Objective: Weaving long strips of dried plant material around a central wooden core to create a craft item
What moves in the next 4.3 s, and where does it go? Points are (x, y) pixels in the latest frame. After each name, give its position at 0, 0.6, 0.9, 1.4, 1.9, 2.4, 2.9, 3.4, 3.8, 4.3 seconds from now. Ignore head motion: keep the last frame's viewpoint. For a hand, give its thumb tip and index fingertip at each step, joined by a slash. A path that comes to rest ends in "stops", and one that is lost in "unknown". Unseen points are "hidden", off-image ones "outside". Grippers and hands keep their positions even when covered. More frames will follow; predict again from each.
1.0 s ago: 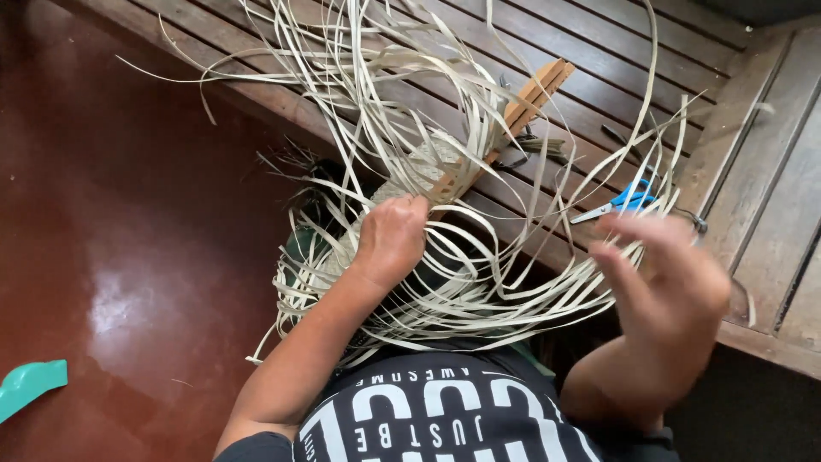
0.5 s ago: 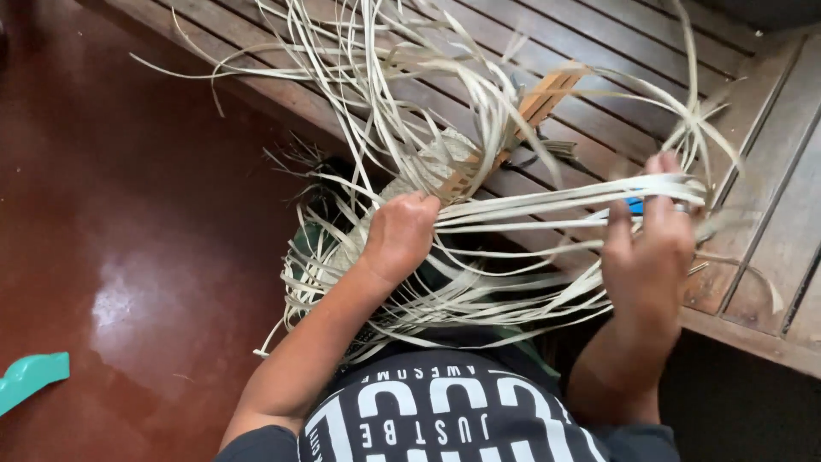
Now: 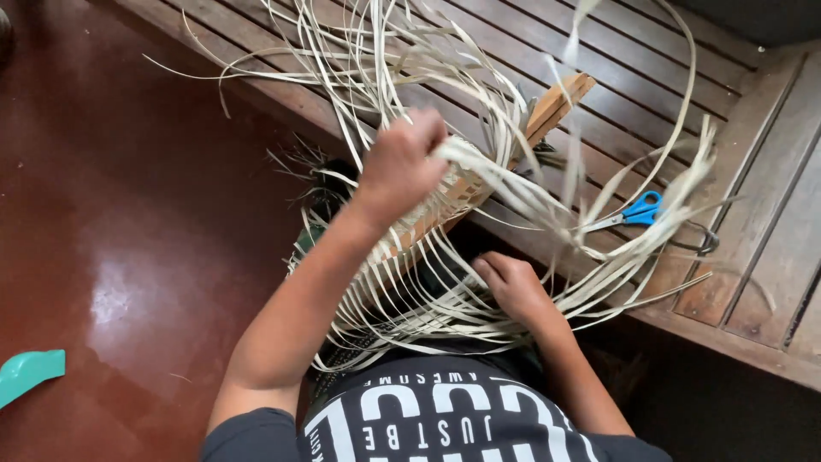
woven plant-strip piece on wooden core: (430, 205) (428, 208) (420, 210) (410, 216) (422, 210) (435, 201) (434, 207) (417, 215) (409, 218) (399, 235)
left hand: (443, 159)/(438, 150) (406, 240)/(419, 236) (409, 240)/(402, 243) (333, 243)/(332, 248) (429, 251)/(412, 227) (439, 232)/(428, 217) (439, 204)/(397, 191) (347, 246)/(343, 256) (360, 272)/(372, 267) (329, 297)/(347, 299)
right hand: (477, 261)/(474, 256) (447, 253)/(446, 226) (424, 252)/(441, 184) (417, 246)/(429, 187) (457, 219)/(473, 179) (439, 225)/(437, 214) (384, 320)/(374, 303) (459, 229)/(456, 222) (451, 214)/(466, 201) (428, 232)/(446, 221)

